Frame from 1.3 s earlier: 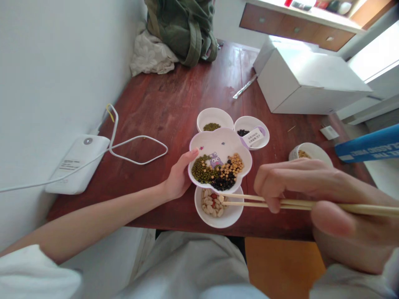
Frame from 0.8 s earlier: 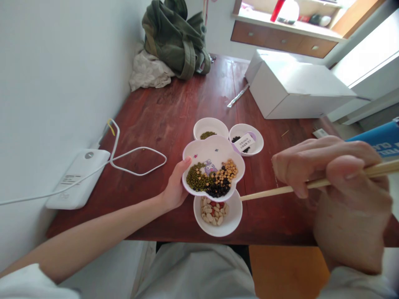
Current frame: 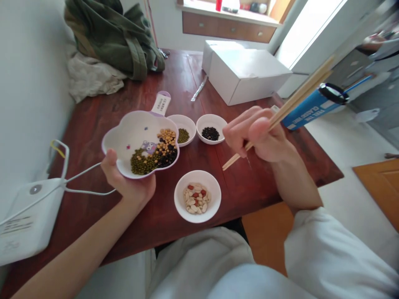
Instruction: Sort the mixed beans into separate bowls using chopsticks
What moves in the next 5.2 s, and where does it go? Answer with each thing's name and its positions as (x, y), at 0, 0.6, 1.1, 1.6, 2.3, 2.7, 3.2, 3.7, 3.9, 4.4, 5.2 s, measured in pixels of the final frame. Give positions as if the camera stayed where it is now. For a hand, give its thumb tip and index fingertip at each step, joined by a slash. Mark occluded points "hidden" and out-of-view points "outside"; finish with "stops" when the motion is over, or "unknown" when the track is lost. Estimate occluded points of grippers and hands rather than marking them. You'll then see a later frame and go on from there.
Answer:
purple-rimmed flower-shaped dish of mixed beans: (141, 145) (148, 147) (151, 149) (154, 151) (158, 157) (164, 156) (162, 147) (160, 148) (168, 151) (174, 155) (181, 164)
pair of wooden chopsticks: (271, 123) (215, 176) (253, 149) (294, 109) (262, 99) (219, 119) (223, 153) (250, 133) (253, 132) (252, 139) (217, 149)
white bowl of peanuts and pale seeds: (197, 196) (197, 195) (238, 168) (258, 100) (242, 114) stops
white bowl of black beans: (212, 129) (212, 129) (212, 129) (212, 129) (212, 129) (210, 130) (210, 175) (190, 195) stops
left hand: (106, 147)/(126, 133) (118, 146)/(134, 137) (121, 148)/(138, 139) (127, 148)/(139, 140) (136, 149)/(144, 154) (140, 150)/(155, 150) (153, 156)/(145, 137) (132, 150)/(146, 137) (137, 150)/(153, 139) (160, 161)/(159, 148) (157, 158)/(169, 148)
right hand: (248, 133)/(246, 157) (203, 182)/(208, 182) (234, 149)/(237, 156) (262, 100)/(260, 106) (247, 100)/(253, 108) (213, 123)/(212, 121) (213, 162)/(217, 162) (229, 133)/(228, 154) (243, 129)/(235, 144) (258, 120)/(247, 139) (237, 140)/(221, 153)

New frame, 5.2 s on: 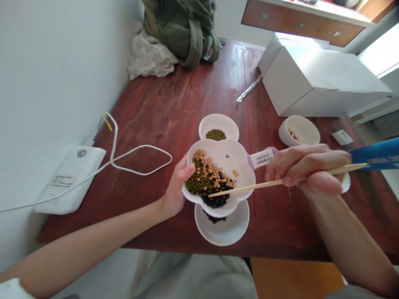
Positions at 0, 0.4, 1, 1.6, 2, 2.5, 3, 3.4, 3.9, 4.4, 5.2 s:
pair of wooden chopsticks: (282, 182) (286, 194) (281, 192) (285, 195) (284, 195) (283, 197) (284, 193) (281, 198) (274, 193) (273, 194) (302, 198)
left hand: (196, 161)/(208, 152) (198, 162)/(209, 153) (195, 163)/(199, 162) (200, 165)/(213, 154) (200, 164)/(214, 155) (199, 164)/(213, 152) (198, 163)/(208, 153) (196, 163)/(209, 152) (196, 163)/(207, 151) (195, 162)/(207, 155) (198, 167)/(209, 153)
right hand: (335, 188)/(286, 188) (335, 207)/(281, 200) (321, 183)/(285, 196) (329, 191)/(288, 198) (314, 185)/(286, 197) (318, 180)/(291, 198) (328, 177)/(292, 194) (304, 181)/(280, 197) (298, 172)/(283, 194) (303, 171)/(284, 194) (354, 194)/(303, 203)

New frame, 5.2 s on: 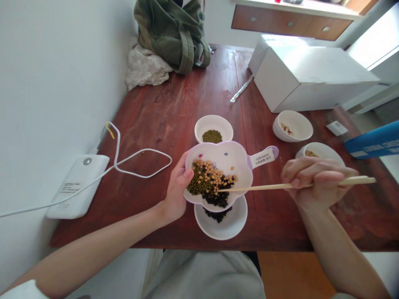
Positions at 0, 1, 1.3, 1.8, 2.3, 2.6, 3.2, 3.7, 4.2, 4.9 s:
pair of wooden chopsticks: (291, 185) (284, 184) (283, 184) (277, 183) (276, 183) (277, 185) (278, 190) (287, 192) (298, 179) (275, 171)
left hand: (194, 164)/(205, 152) (195, 164)/(206, 150) (194, 161)/(207, 149) (195, 162)/(208, 149) (194, 161)/(206, 149) (194, 161)/(206, 151) (193, 160)/(205, 149) (189, 159)/(199, 153) (186, 161)/(195, 166) (188, 162)/(200, 158)
right hand: (333, 176)/(295, 191) (314, 176)/(286, 188) (320, 179)/(288, 189) (306, 183)/(279, 192) (311, 178)/(280, 188) (308, 178)/(280, 189) (311, 182)/(281, 193) (258, 211)/(256, 213) (263, 191)/(263, 200) (245, 180)/(256, 194)

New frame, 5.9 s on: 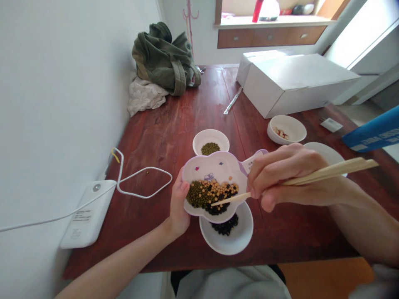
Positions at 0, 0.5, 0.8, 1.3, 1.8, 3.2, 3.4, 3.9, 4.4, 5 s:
pair of wooden chopsticks: (287, 183) (279, 188) (281, 189) (293, 183) (293, 181) (283, 181) (288, 176) (285, 178) (284, 177) (278, 176)
left hand: (188, 177)/(199, 177) (187, 178)/(197, 170) (187, 177)/(197, 165) (182, 177)/(192, 175) (182, 180)/(194, 165) (179, 183)/(193, 164) (177, 181)/(191, 167) (176, 182)/(191, 164) (176, 182)/(191, 162) (173, 183)/(187, 161)
right hand: (258, 216)/(261, 207) (252, 223)/(254, 217) (255, 225)/(259, 217) (264, 219)/(269, 214) (252, 205)/(264, 205) (253, 205)/(263, 206) (255, 198)/(264, 201) (251, 200)/(262, 202) (250, 199)/(262, 202) (248, 196)/(256, 201)

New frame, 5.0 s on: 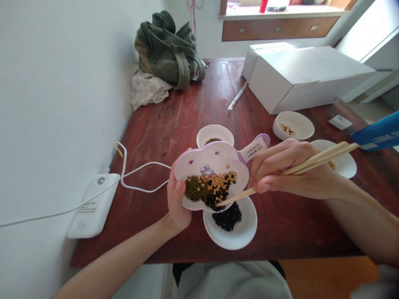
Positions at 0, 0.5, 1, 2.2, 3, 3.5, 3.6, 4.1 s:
pair of wooden chopsticks: (284, 173) (285, 171) (284, 169) (284, 168) (281, 169) (277, 169) (276, 169) (288, 164)
right hand: (252, 192)/(260, 197) (249, 188)/(260, 195) (251, 184)/(261, 192) (257, 188)/(261, 193) (253, 190)/(260, 193) (247, 185)/(255, 191) (247, 187)/(254, 191) (258, 179)/(263, 188)

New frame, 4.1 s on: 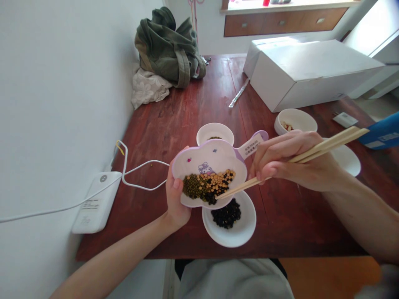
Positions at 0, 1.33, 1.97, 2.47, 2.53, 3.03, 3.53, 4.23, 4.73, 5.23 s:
purple-rimmed flower-shaped dish of mixed beans: (209, 174) (205, 169) (201, 163) (201, 163) (201, 163) (200, 163) (200, 162) (190, 156) stops
pair of wooden chopsticks: (288, 163) (314, 182) (268, 194) (263, 193) (263, 193) (263, 194) (264, 196) (274, 194) (267, 195) (265, 193)
left hand: (174, 176)/(187, 159) (175, 171)/(186, 162) (169, 165)/(177, 160) unknown
right hand: (257, 178)/(263, 187) (318, 197)/(299, 200) (237, 208)/(258, 215) (236, 208)/(258, 214) (235, 207)/(257, 214) (236, 208)/(258, 215) (234, 211)/(258, 211) (240, 212)/(271, 211) (236, 207)/(264, 212) (236, 203)/(266, 210)

